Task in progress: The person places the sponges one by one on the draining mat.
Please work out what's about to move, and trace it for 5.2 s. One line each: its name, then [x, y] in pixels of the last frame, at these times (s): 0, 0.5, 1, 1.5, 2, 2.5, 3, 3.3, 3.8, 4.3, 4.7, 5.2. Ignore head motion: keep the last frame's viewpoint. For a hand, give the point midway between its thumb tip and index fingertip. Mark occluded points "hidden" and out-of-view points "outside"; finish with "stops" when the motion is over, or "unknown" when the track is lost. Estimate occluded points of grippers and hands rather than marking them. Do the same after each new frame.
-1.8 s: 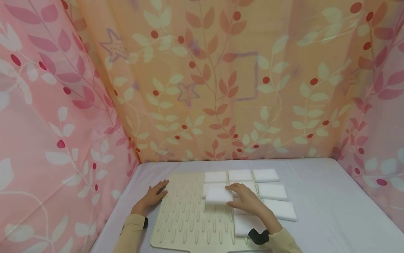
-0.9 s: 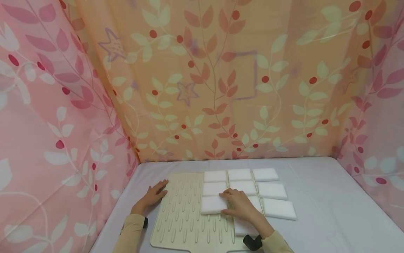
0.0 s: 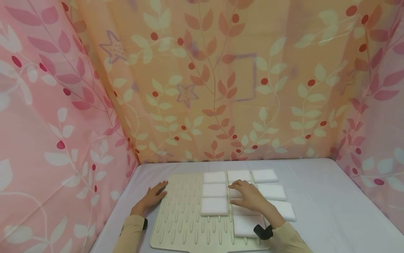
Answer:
white rectangular sponge: [264, 175] [264, 175] [264, 175] [264, 175] [264, 176] [265, 176] [265, 173] [262, 172] [252, 174] [241, 179] [233, 184] [223, 194]
right hand: [229, 196] [248, 183] [260, 176] [270, 176] [270, 177] [272, 176] [271, 173] [268, 173] [259, 175] [248, 181] [239, 186] [230, 196]

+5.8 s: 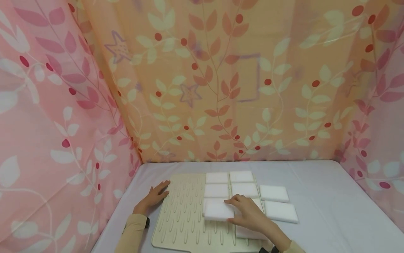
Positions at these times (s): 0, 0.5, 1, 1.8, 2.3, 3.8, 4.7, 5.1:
white rectangular sponge: [219, 210] [217, 220] [217, 220] [215, 228] stops
right hand: [225, 212] [223, 222] [223, 223] [221, 231] [222, 230] [246, 204] [274, 204] [282, 212]

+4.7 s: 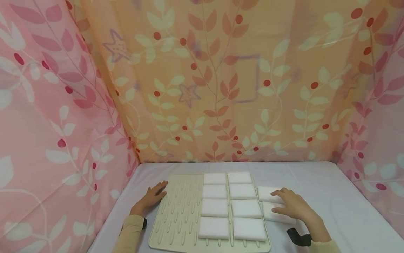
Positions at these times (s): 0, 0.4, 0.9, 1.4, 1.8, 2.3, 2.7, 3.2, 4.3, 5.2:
white rectangular sponge: [275, 213] [275, 213] [278, 213] [280, 209] [277, 203] [272, 198] [258, 193] [240, 189] [209, 185] [192, 188]
right hand: [272, 205] [280, 213] [284, 216] [288, 212] [285, 208] [278, 203] [265, 196] [245, 192] [212, 188] [195, 190]

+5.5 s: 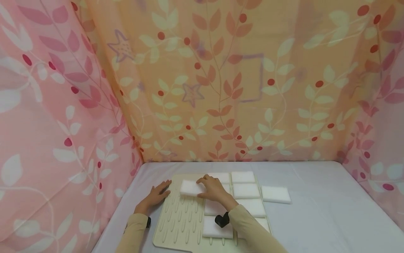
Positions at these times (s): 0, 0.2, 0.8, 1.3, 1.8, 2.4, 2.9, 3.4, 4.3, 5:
right hand: [196, 191] [195, 192] [195, 193] [199, 193] [206, 187] [219, 184] [232, 182] [245, 182] [266, 187] [278, 194]

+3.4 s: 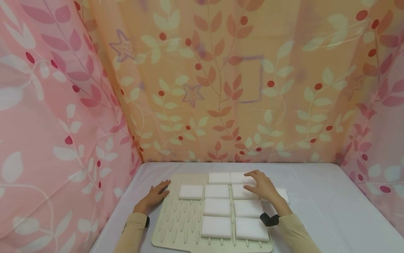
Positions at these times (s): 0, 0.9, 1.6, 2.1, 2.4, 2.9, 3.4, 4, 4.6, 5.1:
white rectangular sponge: [282, 194] [282, 194] [282, 194] [275, 194] [275, 194] [275, 189] [261, 184] [243, 181] [223, 188] [209, 189]
right hand: [244, 182] [264, 188] [277, 195] [280, 197] [281, 197] [281, 192] [268, 185] [249, 183] [229, 188] [214, 191]

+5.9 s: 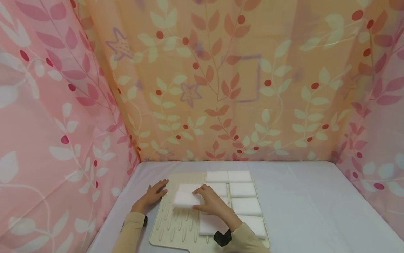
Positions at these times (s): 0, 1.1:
right hand: [191, 202] [188, 210]

